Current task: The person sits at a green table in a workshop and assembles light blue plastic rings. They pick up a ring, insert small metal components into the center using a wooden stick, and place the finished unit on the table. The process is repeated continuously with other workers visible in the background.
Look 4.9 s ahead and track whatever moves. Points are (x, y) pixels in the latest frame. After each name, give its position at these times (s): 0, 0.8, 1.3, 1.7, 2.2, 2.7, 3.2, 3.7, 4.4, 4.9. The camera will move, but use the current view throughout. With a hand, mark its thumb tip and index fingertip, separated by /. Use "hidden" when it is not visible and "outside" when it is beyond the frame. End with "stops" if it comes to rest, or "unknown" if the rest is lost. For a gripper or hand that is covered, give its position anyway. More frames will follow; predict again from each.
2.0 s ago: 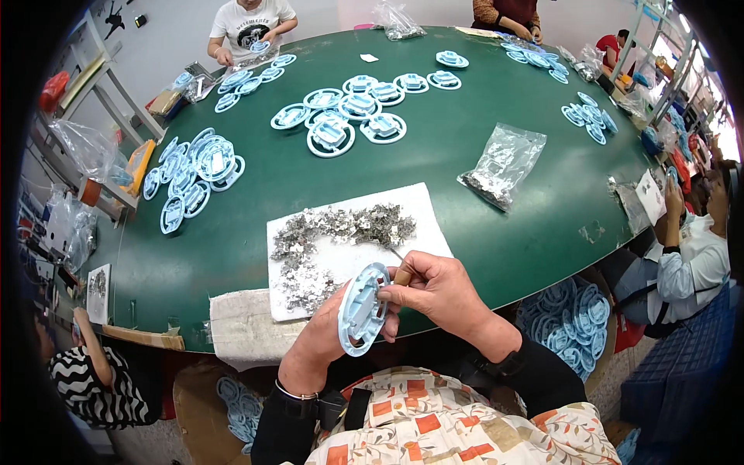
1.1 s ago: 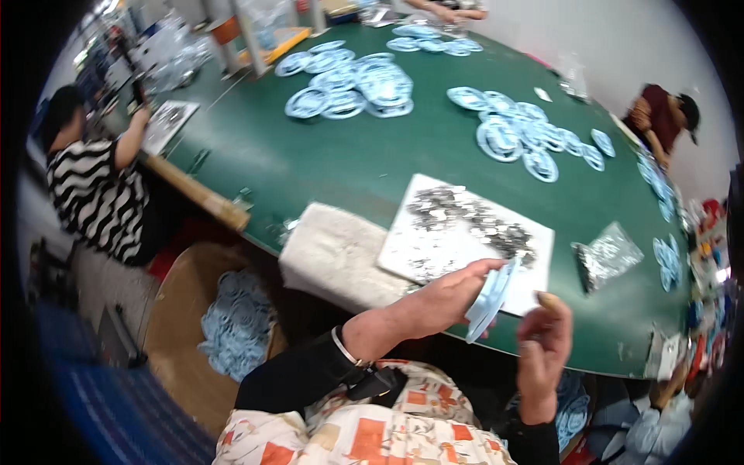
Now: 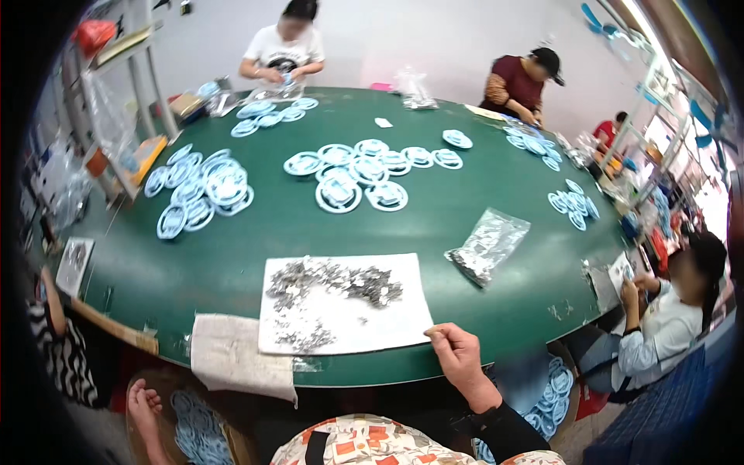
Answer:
light blue plastic ring: (338, 194) (349, 195) (375, 202) (438, 319) (380, 379) (356, 378) (362, 360) (370, 358) (376, 358) (377, 362)
thin stick tool: hidden hidden hidden hidden (419, 347) (378, 319) (411, 340) (399, 345) hidden hidden
small metal component: (363, 321) (363, 321) (363, 321) (363, 321) (363, 321) (368, 316) (382, 343) (381, 344) hidden hidden
left hand: (139, 388)/(141, 383) (356, 211)/(337, 176) (371, 221)/(373, 168) (420, 343)/(450, 275) (367, 358)/(377, 353) (347, 354)/(358, 352) (347, 336)/(362, 329) (371, 341)/(371, 329) (365, 338)/(376, 328) (364, 336)/(374, 333)
right hand: (432, 337)/(428, 337) (437, 346)/(433, 346) (445, 338)/(440, 336) (462, 329)/(449, 320) (423, 359)/(420, 352) (379, 322)/(379, 315) (392, 344)/(391, 339) (390, 350)/(389, 343) (411, 358)/(388, 338) (413, 360)/(390, 343)

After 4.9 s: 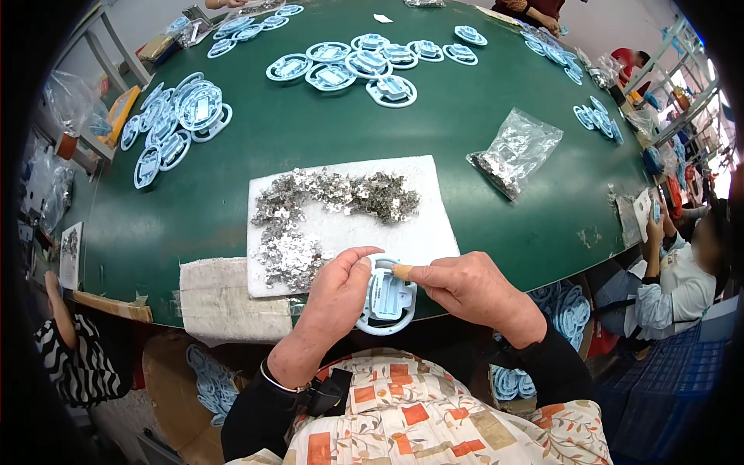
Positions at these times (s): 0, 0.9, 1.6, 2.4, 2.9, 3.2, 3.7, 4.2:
light blue plastic ring: (384, 296) (397, 296) (353, 279) (415, 279) (371, 311) (361, 320) (361, 327) (359, 334)
thin stick tool: hidden (419, 250) (411, 278) hidden hidden (320, 214) (308, 213) (324, 234)
left hand: (366, 262)/(378, 256) (370, 264)/(389, 252) (348, 249)/(388, 243) (388, 275)/(393, 249) (367, 306)/(366, 281) (358, 314)/(363, 287) (361, 309)/(366, 290) (357, 306)/(366, 298)
right hand: (427, 290)/(398, 271) (422, 271)/(406, 264) (411, 285)/(395, 259) (440, 305)/(437, 275) (381, 239)/(379, 221) (318, 219)/(325, 213) (316, 218)/(321, 210) (329, 242)/(328, 232)

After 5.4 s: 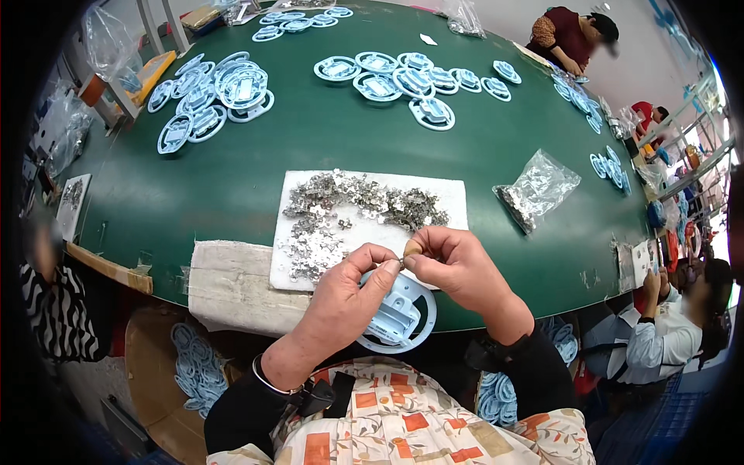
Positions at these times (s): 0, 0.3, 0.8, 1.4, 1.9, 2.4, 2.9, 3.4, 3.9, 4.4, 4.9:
light blue plastic ring: (395, 312) (405, 270) (417, 280) (416, 281) (422, 283) (417, 287) (418, 288) (418, 283) (427, 281) (430, 291) (430, 304)
thin stick tool: (441, 256) (469, 261) (473, 263) (433, 265) (462, 259) (455, 263) hidden hidden hidden hidden (462, 264)
small metal component: (401, 263) (445, 288) (450, 279) (434, 270) hidden hidden hidden hidden hidden hidden hidden
left hand: (391, 267)/(395, 267) (402, 260)/(388, 238) (422, 289)/(412, 258) (427, 289)/(413, 257) (429, 289)/(419, 263) (418, 280)/(410, 253) (420, 279)/(411, 255) (420, 273)/(411, 248) (432, 278)/(420, 248) (437, 275)/(434, 260) (443, 280)/(439, 279)
right hand: (408, 265)/(408, 265) (451, 283)/(440, 271) (457, 284)/(461, 283) (443, 274)/(450, 268) (450, 270)/(449, 262) (461, 278)/(457, 261) (462, 301)/(448, 270) (459, 301)/(446, 264) (461, 302)/(449, 257) (462, 292)/(450, 263) (457, 283)/(459, 277)

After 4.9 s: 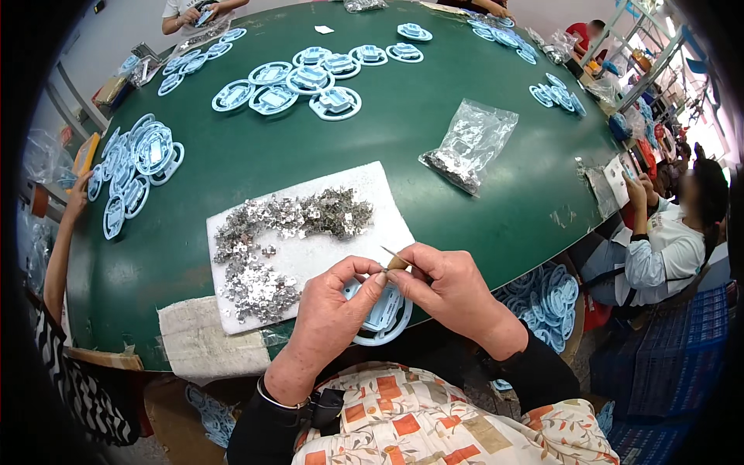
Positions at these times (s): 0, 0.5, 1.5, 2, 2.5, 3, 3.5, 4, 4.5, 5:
light blue plastic ring: (377, 306) (369, 295) (370, 296) (372, 296) (369, 298) (384, 315) (386, 323) (336, 300) (382, 351) (332, 359)
thin stick tool: (394, 256) (380, 260) (383, 277) (385, 273) (388, 270) (391, 267) (383, 271) (394, 260) (405, 249) (279, 247)
left hand: (381, 278)/(379, 276) (343, 263)/(354, 250) (345, 264)/(355, 254) (346, 263)/(356, 255) (342, 264)/(356, 254) (363, 296)/(373, 265) (363, 310)/(378, 274) (336, 286)/(368, 262) (360, 344)/(379, 300) (319, 359)/(333, 313)
right hand: (395, 277)/(397, 270) (383, 276)/(389, 272) (396, 290)/(380, 265) (414, 292)/(390, 270) (412, 287)/(396, 270) (400, 283)/(386, 283) (395, 287)/(381, 290) (370, 295)/(371, 282) (388, 278)/(388, 271) (286, 250)/(274, 240)

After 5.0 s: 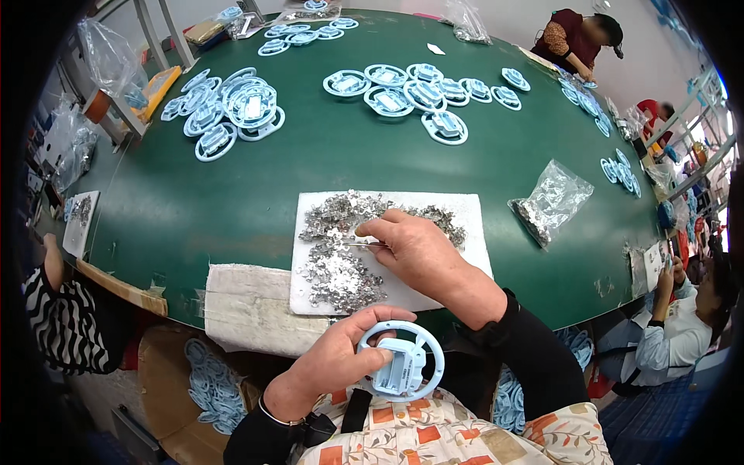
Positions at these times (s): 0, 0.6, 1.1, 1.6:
light blue plastic ring: (400, 362) (400, 342) (424, 332) (427, 322)
thin stick tool: (370, 244) (433, 266) (463, 268) (472, 258)
small metal component: hidden (398, 281) (432, 282) hidden
left hand: (389, 359)/(410, 320) (386, 283)/(407, 287) (425, 287)/(426, 289) (434, 280)/(430, 281)
right hand: (377, 249)/(366, 236) (408, 283)/(403, 269) (441, 283)/(439, 280) (453, 270)/(448, 271)

